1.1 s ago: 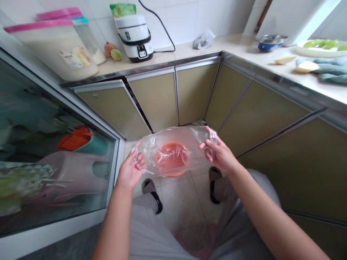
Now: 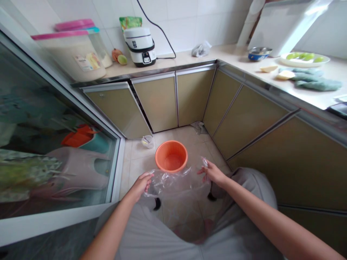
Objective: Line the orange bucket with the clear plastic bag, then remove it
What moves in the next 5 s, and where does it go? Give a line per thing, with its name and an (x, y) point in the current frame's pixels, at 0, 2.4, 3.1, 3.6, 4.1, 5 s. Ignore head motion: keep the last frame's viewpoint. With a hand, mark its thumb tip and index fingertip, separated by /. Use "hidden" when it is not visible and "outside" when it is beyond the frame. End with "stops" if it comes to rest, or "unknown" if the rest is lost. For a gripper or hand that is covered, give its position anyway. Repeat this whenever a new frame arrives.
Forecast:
clear plastic bag: (176, 184) (176, 187) (175, 180) (175, 180) (175, 180) (186, 192)
left hand: (155, 174)/(154, 175) (154, 174)/(153, 169) (112, 150)/(128, 169) (133, 124)/(141, 137) (156, 165)/(152, 159) (157, 185)/(158, 182)
right hand: (200, 165)/(202, 157) (199, 166)/(200, 161) (220, 130)/(212, 152) (182, 118)/(181, 132) (194, 154)/(197, 159) (202, 169)/(201, 168)

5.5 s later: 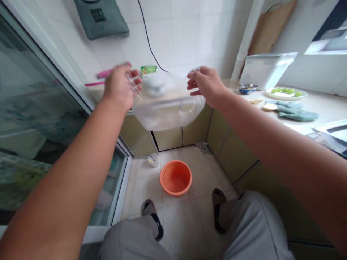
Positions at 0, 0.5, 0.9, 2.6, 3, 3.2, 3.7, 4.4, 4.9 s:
clear plastic bag: (168, 103) (175, 162) (174, 164) (172, 161) (170, 166) (172, 170) (174, 177) stops
left hand: (130, 74)/(133, 68) (167, 178)/(162, 180) (153, 155)/(154, 156) (158, 160)/(160, 162) (159, 164)/(159, 167) (157, 169)/(156, 173) (153, 178)/(153, 171) (163, 175)/(164, 168) (163, 167)/(162, 162)

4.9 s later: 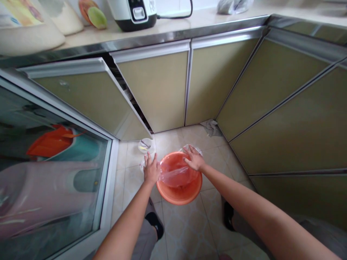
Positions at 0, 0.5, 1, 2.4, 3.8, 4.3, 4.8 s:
clear plastic bag: (176, 172) (178, 175) (179, 176) (180, 176) hidden (178, 182) (179, 181)
left hand: (158, 163)/(157, 154) (154, 176)/(156, 172) (157, 189)/(160, 185) (163, 207)/(165, 207) unknown

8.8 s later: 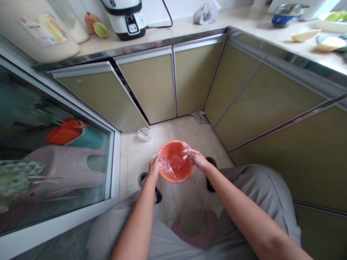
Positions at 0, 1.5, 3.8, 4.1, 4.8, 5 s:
clear plastic bag: (175, 162) (192, 246) (179, 184) (178, 184) (175, 227) (175, 227)
right hand: (186, 152)/(184, 152) (292, 233)/(278, 245) unknown

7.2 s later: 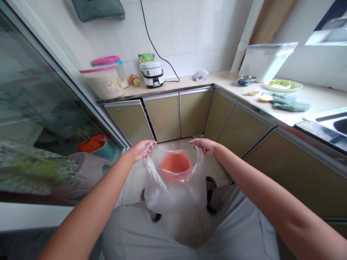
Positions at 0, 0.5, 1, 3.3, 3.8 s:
clear plastic bag: (175, 181) (158, 88) (172, 157) (173, 157) (175, 161)
left hand: (155, 142)/(156, 144) (161, 143)/(161, 143) (151, 142)/(152, 144) (160, 150)/(162, 149) (163, 154)/(164, 154)
right hand: (191, 141)/(191, 143) (190, 131)/(192, 135) (192, 138)/(196, 145) unknown

